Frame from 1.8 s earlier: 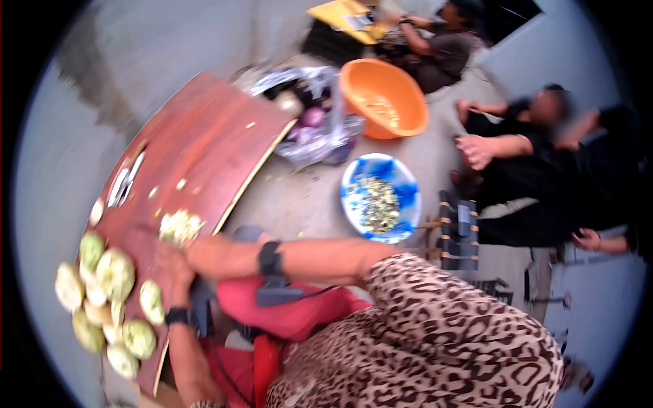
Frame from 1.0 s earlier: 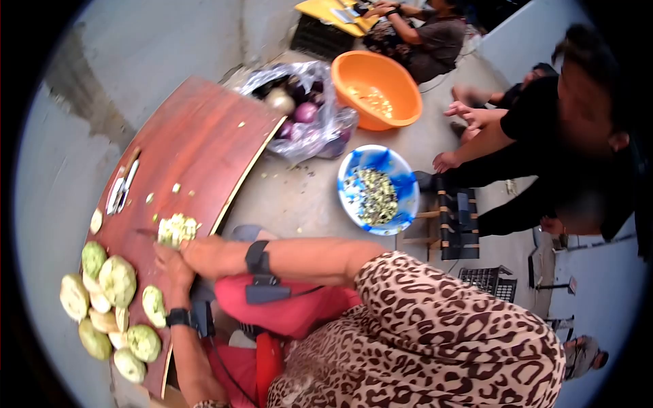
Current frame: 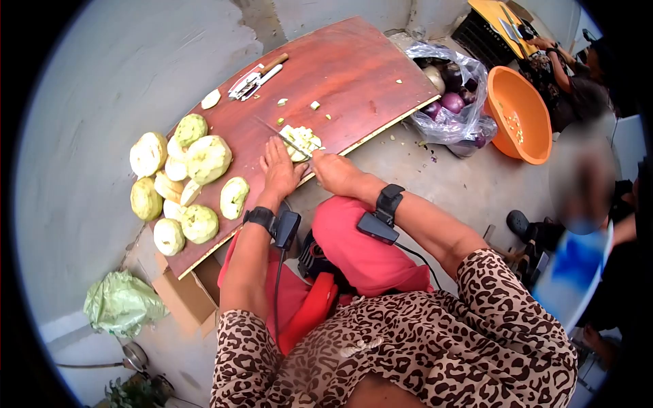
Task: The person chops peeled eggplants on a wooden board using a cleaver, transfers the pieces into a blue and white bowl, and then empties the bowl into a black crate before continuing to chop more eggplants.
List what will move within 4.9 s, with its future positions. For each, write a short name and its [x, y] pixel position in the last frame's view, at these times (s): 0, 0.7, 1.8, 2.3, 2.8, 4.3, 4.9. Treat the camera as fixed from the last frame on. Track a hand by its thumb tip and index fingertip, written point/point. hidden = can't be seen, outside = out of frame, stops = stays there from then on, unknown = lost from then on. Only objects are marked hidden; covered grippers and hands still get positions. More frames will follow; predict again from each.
cleaver with green handle: [286, 140] [268, 130] [279, 147] [279, 149] [278, 151] [285, 125] [293, 120]
pile of diced eggplant: [300, 142] [283, 155] [283, 150] [285, 148] [287, 148] [266, 137] [284, 147]
left hand: [304, 167]/[276, 137] [286, 162]/[274, 154] [290, 157]/[281, 155] [289, 157]/[285, 155] [289, 157]/[286, 155] [285, 135]/[250, 130] [249, 134]/[248, 138]
right hand: [319, 168]/[320, 163] [310, 156]/[315, 147] [314, 177]/[321, 170] [314, 176]/[320, 169] [317, 176]/[317, 170] [303, 163]/[304, 157] [318, 158]/[317, 152]

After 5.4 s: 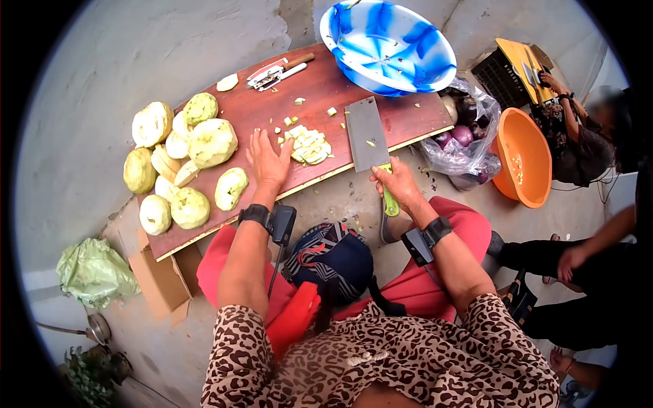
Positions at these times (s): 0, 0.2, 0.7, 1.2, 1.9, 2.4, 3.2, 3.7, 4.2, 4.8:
cleaver with green handle: [367, 137] [365, 142] [327, 153] [318, 153] [313, 148] [359, 70] [396, 53] [429, 52] [426, 45] [395, 24]
pile of diced eggplant: [308, 145] [308, 145] [318, 129] [314, 125] [308, 122] [354, 39] [381, 29] [397, 37] [402, 64] [402, 64]
left hand: [290, 141]/[264, 130] [295, 143]/[269, 129] [317, 135]/[295, 119] [305, 127]/[291, 119] [296, 122]/[287, 116] [332, 24]/[328, 20] [379, 7]/[375, 3] [394, 20]/[372, 16] [420, 30]/[417, 22] [359, 33]/[352, 29]
right hand: [373, 169]/[373, 166] [368, 176]/[369, 174] [326, 186]/[326, 181] [307, 184]/[306, 177] [305, 180]/[306, 175] [347, 103]/[356, 105] [385, 83]/[397, 85] [418, 71]/[424, 73] [415, 76]/[423, 77] [386, 79]/[395, 79]

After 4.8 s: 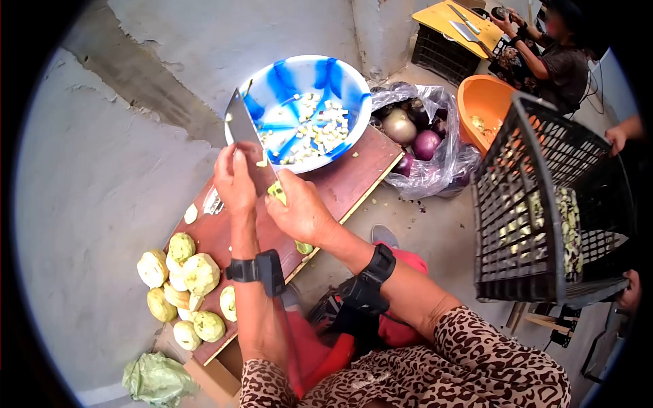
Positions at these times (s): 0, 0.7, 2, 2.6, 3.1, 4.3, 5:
cleaver with green handle: [248, 133] [207, 264] [247, 300] [263, 261] [298, 226] [256, 257] [250, 263]
small handful of eggplant cubes: [238, 238] [238, 238] [238, 238] [238, 238] [238, 245] [252, 245] [245, 237]
left hand: [237, 152]/[234, 146] [180, 243]/[176, 239] [197, 257]/[200, 257] [210, 251]/[212, 253] [243, 252]/[225, 241] [252, 254]/[249, 240] [258, 250]/[242, 225]
right hand: [270, 194]/[280, 185] [246, 288]/[247, 281] [277, 336]/[283, 328] [294, 302]/[291, 289] [321, 256]/[320, 248] [280, 282]/[278, 277] [275, 296]/[271, 286]

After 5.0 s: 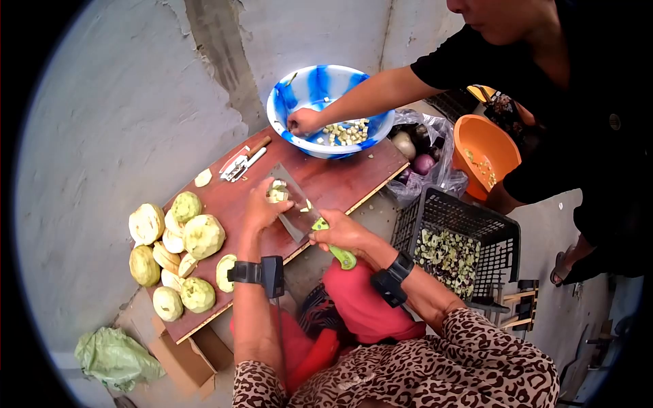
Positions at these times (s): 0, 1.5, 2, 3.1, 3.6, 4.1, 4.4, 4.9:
cleaver with green handle: [295, 204] [261, 210] [266, 196] [264, 200] [284, 203] [333, 226] [310, 212] [287, 215]
small handful of eggplant cubes: [278, 192] [243, 196] [255, 179] [234, 179] [197, 179] [314, 116] [319, 118] hidden
left hand: [290, 204]/[275, 182] [250, 202]/[240, 191] [259, 183]/[251, 171] [240, 178]/[232, 170] [182, 172]/[186, 173] [320, 124]/[305, 112] [303, 152]/[298, 145] [220, 263]/[213, 253]
right hand: [312, 237]/[308, 230] [278, 250]/[274, 241] [281, 241]/[279, 232] [282, 246]/[278, 235] [303, 243]/[300, 235] [330, 243]/[328, 236] [321, 241]/[321, 236] [301, 246]/[302, 241]

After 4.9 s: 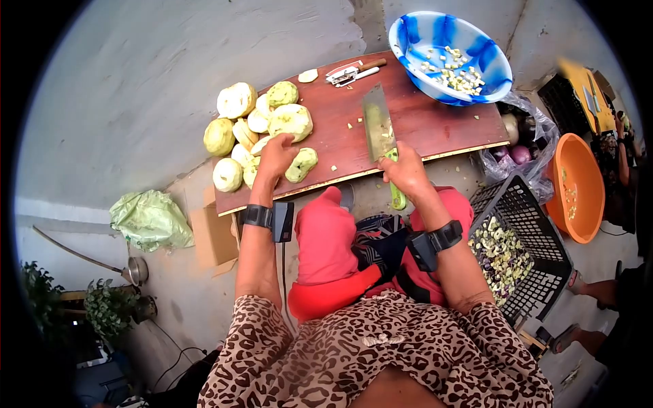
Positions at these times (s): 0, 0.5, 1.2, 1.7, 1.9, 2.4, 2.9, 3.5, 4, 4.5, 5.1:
cleaver with green handle: [380, 126] [385, 128] [395, 130] [383, 148] [380, 152] [365, 150] [368, 152] [363, 147] [354, 153] [356, 149] [352, 153]
peeled eggplant slice: [301, 164] [304, 161] [352, 148] [338, 153] [338, 153] [347, 151] [347, 151] [348, 154] stops
left hand: [297, 150]/[294, 140] [303, 171]/[296, 155] [346, 163]/[350, 132] [280, 163]/[281, 127] [321, 166]/[322, 135] [334, 169]/[341, 145] [342, 166]/[340, 142] [345, 169]/[347, 150] stops
right hand: [382, 160]/[384, 157] [388, 161]/[391, 158] [403, 165]/[404, 159] [402, 183]/[406, 173] [400, 186]/[404, 176] [388, 190]/[392, 182] [389, 189]/[394, 181] [387, 185]/[393, 178] [384, 188]/[388, 181] stops

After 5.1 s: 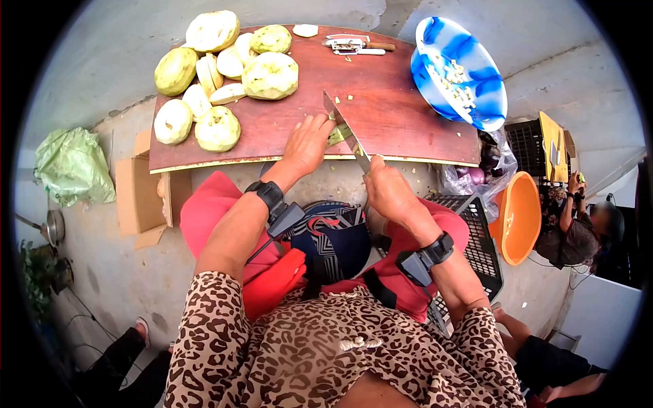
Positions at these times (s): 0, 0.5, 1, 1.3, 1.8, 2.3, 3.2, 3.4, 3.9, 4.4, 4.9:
cleaver with green handle: [347, 131] [340, 126] [342, 132] [346, 135] [336, 128] [340, 138] [332, 127] [332, 137] [327, 135] [328, 133] [325, 139]
left hand: [321, 143]/[331, 125] [323, 144]/[333, 125] [320, 145]/[327, 126] [320, 145]/[328, 126] [321, 147]/[328, 129] [321, 148]/[324, 128] [317, 148]/[319, 128] [316, 150]/[319, 135] [316, 149]/[321, 130] [315, 152]/[313, 132] [314, 153]/[316, 134]
right hand: [369, 180]/[377, 173] [356, 173]/[364, 168] [363, 180]/[373, 173] [370, 182]/[377, 174] [354, 175]/[362, 169] [363, 185]/[372, 179] [352, 179]/[363, 171] [354, 185]/[364, 179] [350, 178]/[356, 171] stops

